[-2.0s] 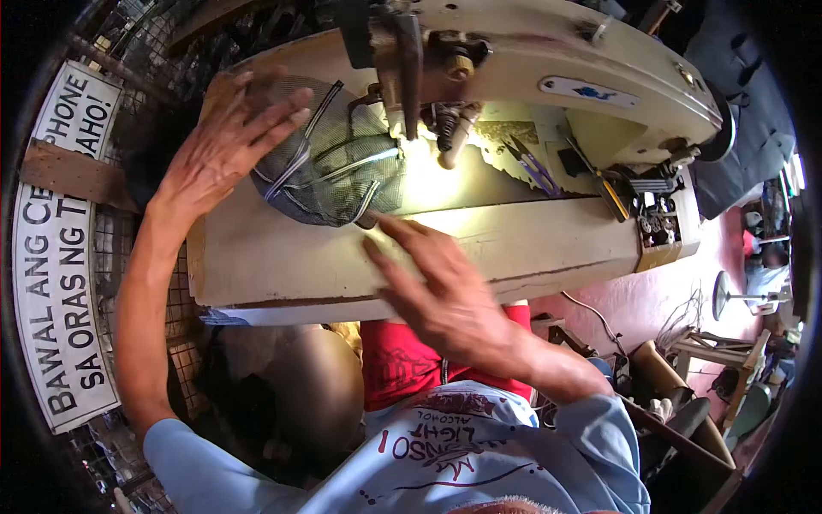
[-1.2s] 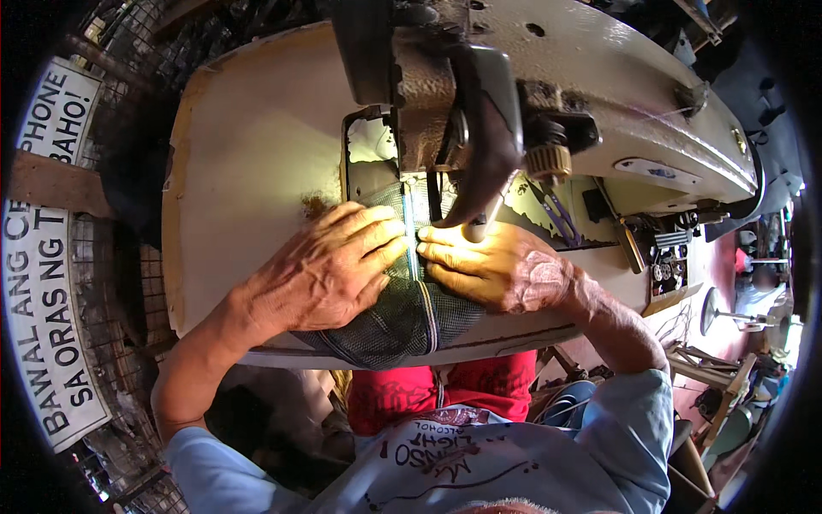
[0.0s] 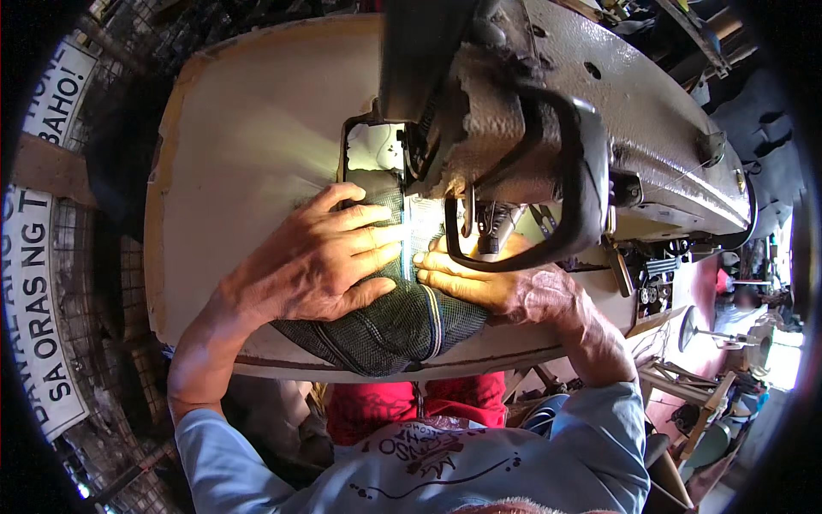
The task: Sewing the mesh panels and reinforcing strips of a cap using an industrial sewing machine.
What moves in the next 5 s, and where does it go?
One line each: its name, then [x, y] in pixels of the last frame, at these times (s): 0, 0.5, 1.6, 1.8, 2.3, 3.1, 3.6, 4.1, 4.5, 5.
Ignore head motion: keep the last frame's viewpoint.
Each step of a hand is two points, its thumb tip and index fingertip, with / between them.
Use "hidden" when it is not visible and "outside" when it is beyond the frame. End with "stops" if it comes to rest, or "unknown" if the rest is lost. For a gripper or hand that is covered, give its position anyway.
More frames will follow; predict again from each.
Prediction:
dark mesh cap crown with striped seams: [396, 283] [398, 278] [398, 290] [400, 288] [404, 285] [404, 276] [401, 259] [392, 250] [383, 251] [390, 251]
left hand: [387, 290]/[392, 250] [385, 278]/[390, 246] [382, 386]/[393, 276] [390, 377]/[398, 264] [397, 372]/[399, 268] [393, 364]/[408, 270] [390, 339]/[397, 256] [384, 353]/[391, 274] [374, 392]/[401, 294] [386, 308]/[395, 275]
right hand: [459, 290]/[425, 268] [469, 276]/[430, 251] [460, 325]/[435, 297] [460, 332]/[435, 304] [459, 326]/[428, 299] [467, 310]/[423, 284] [468, 292]/[433, 270] [463, 289]/[425, 263] [465, 303]/[442, 274] [452, 307]/[428, 281]

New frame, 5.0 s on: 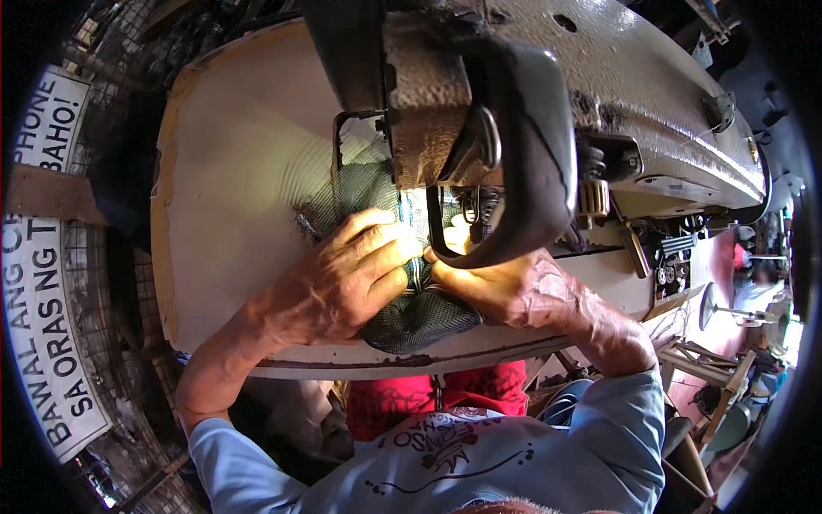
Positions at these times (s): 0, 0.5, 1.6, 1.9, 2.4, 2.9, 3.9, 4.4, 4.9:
dark mesh cap crown with striped seams: [392, 244] [383, 223] [386, 235] [387, 224] [383, 224] [381, 217] [379, 213] stops
left hand: [390, 303]/[398, 269] [400, 282]/[411, 257] [388, 289]/[402, 256] [386, 286]/[400, 252] [375, 282]/[403, 237] [378, 272]/[400, 237] [375, 277]/[395, 254] [358, 301]/[405, 255] [353, 306]/[402, 250]
right hand: [460, 298]/[432, 273] [466, 294]/[444, 268] [461, 292]/[436, 271] [456, 285]/[441, 266] [455, 283]/[441, 266] [452, 273]/[435, 256] [461, 276]/[432, 259] [460, 275]/[436, 258] [450, 268]/[426, 249]

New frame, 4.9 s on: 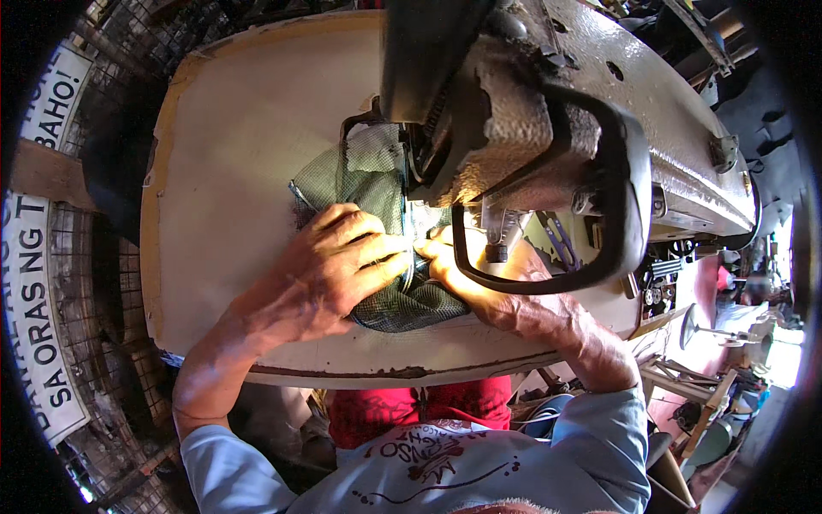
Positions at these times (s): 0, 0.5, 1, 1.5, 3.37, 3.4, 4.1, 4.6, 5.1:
dark mesh cap crown with striped seams: [383, 216] [377, 207] [374, 205] [371, 207] [374, 206] [373, 205] [373, 199] [369, 194] [370, 191]
left hand: [348, 314]/[403, 261] [353, 296]/[405, 247] [368, 280]/[382, 263] [354, 291]/[382, 271] [343, 284]/[391, 253] [343, 283]/[391, 253] [353, 273]/[398, 236] [371, 268]/[391, 242] [371, 254]/[392, 224]
right hand: [449, 282]/[427, 261] [447, 269]/[440, 256] [456, 284]/[433, 271] [454, 281]/[429, 258] [455, 287]/[433, 257] [455, 287]/[433, 257] [459, 263]/[441, 238] [461, 276]/[431, 264] [460, 258]/[433, 241]

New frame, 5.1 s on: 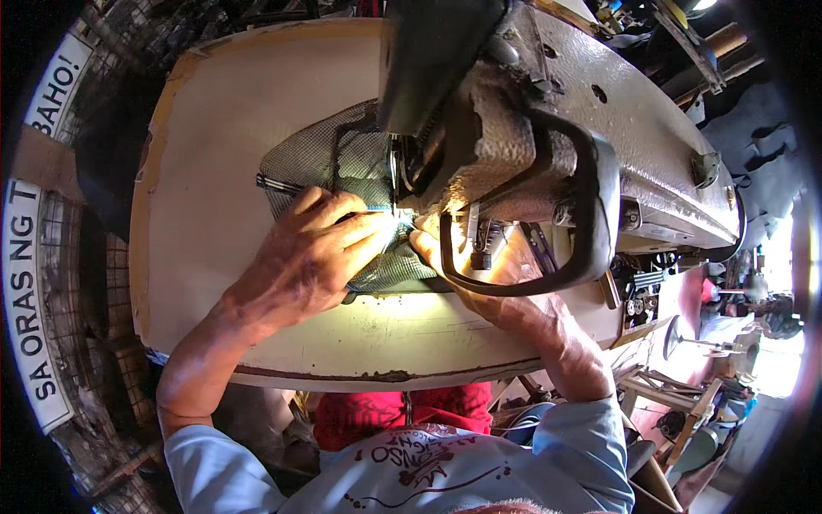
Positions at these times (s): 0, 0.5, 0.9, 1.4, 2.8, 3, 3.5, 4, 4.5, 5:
dark mesh cap crown with striped seams: [360, 198] [359, 201] [354, 203] [354, 204] [358, 215] [357, 213] [358, 215] [357, 204] stops
left hand: [359, 259]/[380, 231] [362, 272]/[376, 243] [363, 288]/[379, 257] [348, 290]/[370, 262] [363, 292]/[368, 266] [361, 294]/[368, 266] [353, 295]/[373, 268] [361, 277]/[373, 256] [362, 279]/[371, 258] [355, 276]/[370, 254]
right hand: [446, 266]/[419, 249] [434, 274]/[410, 255] [430, 281]/[424, 268] [432, 275]/[411, 253] [449, 275]/[439, 254] [447, 276]/[442, 262] [429, 292]/[417, 275] [428, 278]/[416, 265] [431, 283]/[424, 268] [431, 273]/[418, 260]

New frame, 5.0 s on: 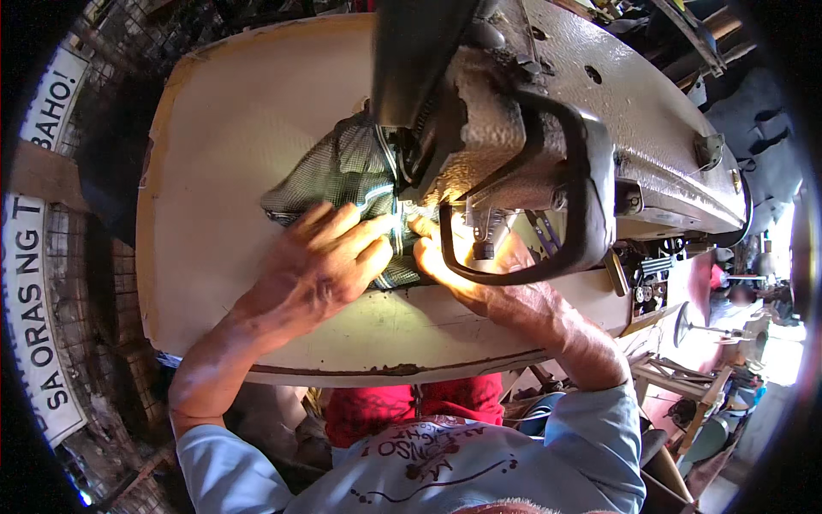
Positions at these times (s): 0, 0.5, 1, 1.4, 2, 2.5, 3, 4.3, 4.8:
left hand: [361, 270]/[375, 248] [371, 277]/[375, 255] [370, 271]/[373, 256] [369, 271]/[376, 254] [373, 271]/[377, 258] [372, 275]/[381, 256] [368, 276]/[371, 261] [368, 298]/[377, 280] [362, 285]/[382, 246]
right hand: [436, 265]/[422, 252] [432, 266]/[419, 244] [435, 265]/[428, 247] [431, 261]/[430, 249] [440, 262]/[427, 246] [441, 267]/[428, 250] [437, 266]/[424, 251] [432, 277]/[415, 251] [432, 290]/[415, 259]

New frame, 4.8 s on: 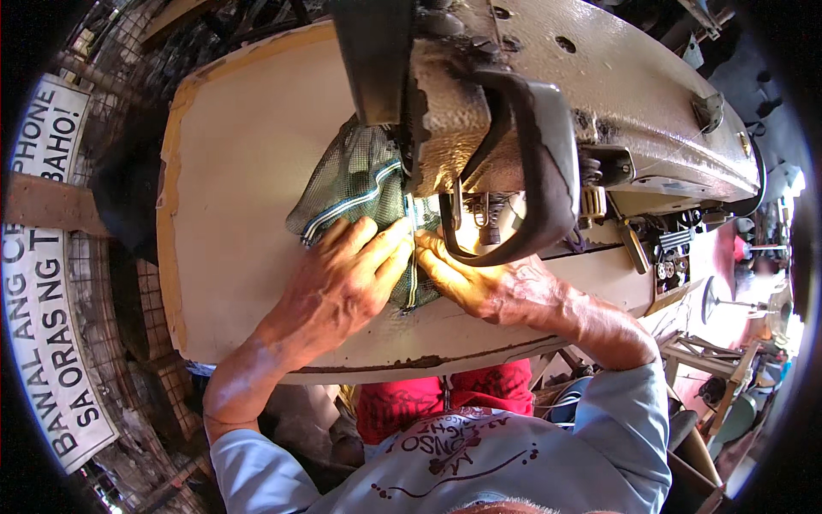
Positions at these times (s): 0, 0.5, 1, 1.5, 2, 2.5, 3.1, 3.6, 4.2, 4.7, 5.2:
dark mesh cap crown with striped seams: [372, 206] [371, 206] [369, 200] [370, 201] [368, 201] [366, 193] [371, 198] [378, 200] [372, 189] [372, 179] [368, 184]
left hand: [381, 281]/[397, 241] [389, 278]/[401, 240] [386, 267]/[400, 230] [391, 268]/[402, 232] [389, 269]/[402, 235] [386, 262]/[403, 225] [387, 278]/[402, 237] [383, 282]/[400, 239] [376, 273]/[402, 230] [374, 259]/[394, 220] [379, 267]/[402, 236]
right hand: [450, 280]/[431, 251] [456, 282]/[428, 250] [450, 266]/[427, 241] [455, 271]/[429, 248] [456, 274]/[436, 253] [456, 258]/[434, 236] [457, 283]/[428, 257] [460, 295]/[429, 260] [460, 293]/[430, 257] [461, 272]/[425, 231] [460, 283]/[433, 246]

